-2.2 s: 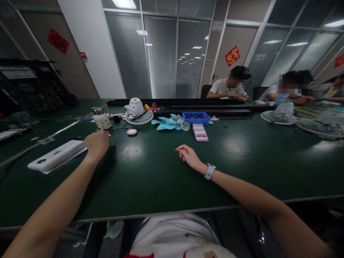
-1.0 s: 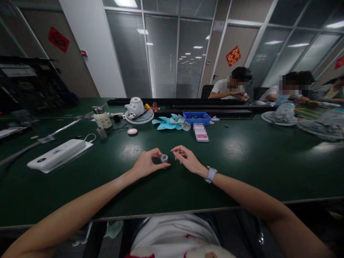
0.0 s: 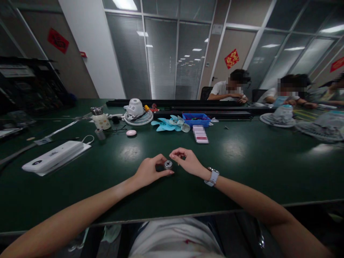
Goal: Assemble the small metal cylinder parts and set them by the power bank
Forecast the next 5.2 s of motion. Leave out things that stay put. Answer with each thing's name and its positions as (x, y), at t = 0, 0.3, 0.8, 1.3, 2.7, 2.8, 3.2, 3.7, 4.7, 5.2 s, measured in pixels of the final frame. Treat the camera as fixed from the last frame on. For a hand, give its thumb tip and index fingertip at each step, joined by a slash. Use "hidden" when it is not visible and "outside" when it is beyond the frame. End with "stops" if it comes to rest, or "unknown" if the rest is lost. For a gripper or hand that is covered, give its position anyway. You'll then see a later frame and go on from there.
small metal cylinder: (168, 166) (155, 153) (129, 149) (104, 144) (104, 144) (104, 144) (104, 144) (105, 144) (168, 166) (169, 168)
tiny dark metal part: (170, 156) (171, 159) (171, 162) (172, 166) hidden hidden hidden hidden (168, 162) (168, 160)
left hand: (172, 173)/(168, 165) (158, 156)/(152, 151) (113, 141)/(108, 142) (160, 158)/(159, 147) (101, 136)/(99, 137) (101, 137)/(98, 138) (102, 137)/(102, 138) (101, 138)/(100, 140) (169, 173)/(170, 153) (172, 176)/(171, 154)
right hand: (171, 157)/(169, 157) (170, 167)/(169, 166) (172, 167)/(171, 166) (180, 154)/(176, 156) (181, 153)/(177, 155) (181, 153)/(177, 155) (181, 153)/(177, 155) (180, 153)/(177, 155) (171, 161)/(168, 158) (170, 160)/(169, 161)

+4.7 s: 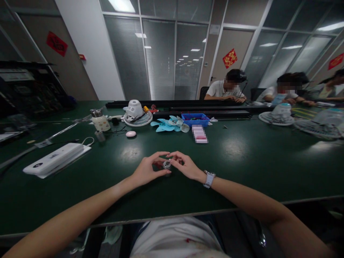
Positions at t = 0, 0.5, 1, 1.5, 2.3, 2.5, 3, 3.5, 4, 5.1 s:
small metal cylinder: (167, 166) (168, 168) (150, 154) (148, 151) (138, 143) (124, 140) (104, 145) stops
left hand: (169, 173)/(169, 153) (171, 176)/(171, 155) (147, 150)/(148, 147) (153, 159)/(152, 148) (140, 146)/(137, 140) (127, 140)/(123, 137) (107, 140)/(101, 142) (157, 156)/(156, 145) (165, 167)/(171, 168) (99, 140)/(101, 139)
right hand: (171, 161)/(167, 158) (170, 161)/(168, 161) (170, 169)/(167, 167) (169, 169)/(168, 167) (169, 169)/(168, 168) (170, 169)/(168, 167) (170, 169)/(168, 167) (176, 154)/(172, 154) stops

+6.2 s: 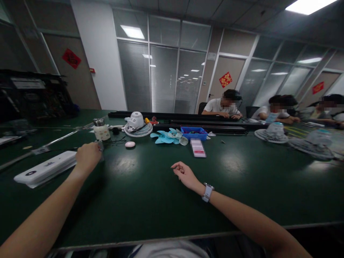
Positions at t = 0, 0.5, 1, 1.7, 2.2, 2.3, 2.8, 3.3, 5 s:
small metal cylinder: (102, 156) (102, 156) (102, 156) (101, 155) (104, 157) (107, 156) (157, 174) (165, 182) hidden
right hand: (174, 170)/(172, 168) (174, 170)/(172, 168) (174, 171)/(172, 168) (174, 171)/(171, 169) (174, 173)/(171, 173) (175, 174)/(171, 174) (173, 171)/(171, 170) (165, 180)/(165, 175) (175, 177)/(172, 177)

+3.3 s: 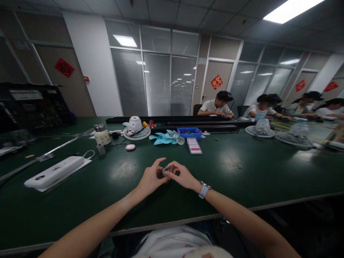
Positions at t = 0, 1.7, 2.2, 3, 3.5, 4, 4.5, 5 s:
small metal cylinder: (166, 173) hidden (103, 161) (103, 161) (103, 161) (109, 157) (165, 169) (167, 173)
tiny dark metal part: hidden hidden (173, 174) hidden hidden hidden (166, 167) hidden
right hand: (166, 174)/(166, 170) (174, 172)/(171, 172) (183, 161)/(177, 160) (183, 161)/(178, 160) (183, 163)/(178, 161) (181, 163)/(177, 161) (171, 171)/(168, 166) (168, 170)/(166, 171)

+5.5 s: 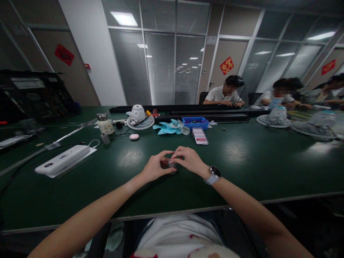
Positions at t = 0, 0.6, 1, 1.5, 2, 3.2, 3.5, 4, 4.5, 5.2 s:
small metal cylinder: (172, 165) (172, 166) (172, 165) (174, 165) (173, 165) (119, 151) (107, 147) stops
left hand: (176, 171)/(174, 154) (176, 171)/(174, 154) (175, 171)/(174, 154) (176, 171)/(175, 154) (176, 170)/(176, 161) (134, 138)/(126, 131) (181, 184)/(188, 167) (180, 176)/(186, 168) (184, 173)/(189, 168) (174, 167)/(180, 168)
right hand: (171, 161)/(172, 161) (172, 162)/(169, 162) (173, 162)/(169, 161) (184, 163)/(179, 157) (183, 167)/(178, 162) (186, 154)/(182, 152) stops

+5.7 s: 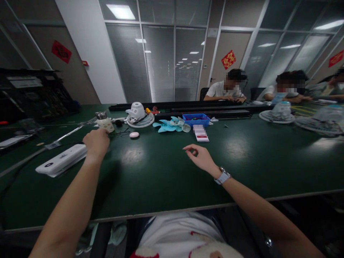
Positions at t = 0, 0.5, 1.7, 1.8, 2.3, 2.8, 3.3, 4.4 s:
small metal cylinder: (105, 147) (105, 147) (107, 148) (108, 147) (159, 154) (169, 163) (171, 166) (152, 154)
tiny dark metal part: hidden hidden hidden hidden (160, 150) hidden hidden (180, 165)
left hand: (108, 136)/(106, 134) (103, 140)/(104, 140) (112, 142)/(106, 140) (112, 144)/(107, 140) (163, 157)/(162, 145) (173, 169)/(172, 153) (174, 170)/(173, 155) (155, 154)/(159, 146)
right hand: (188, 153)/(184, 150) (188, 153)/(184, 150) (187, 154)/(183, 151) (187, 154)/(183, 151) (185, 154)/(181, 152) (171, 162)/(169, 158) (169, 160)/(169, 161) (181, 155)/(177, 155)

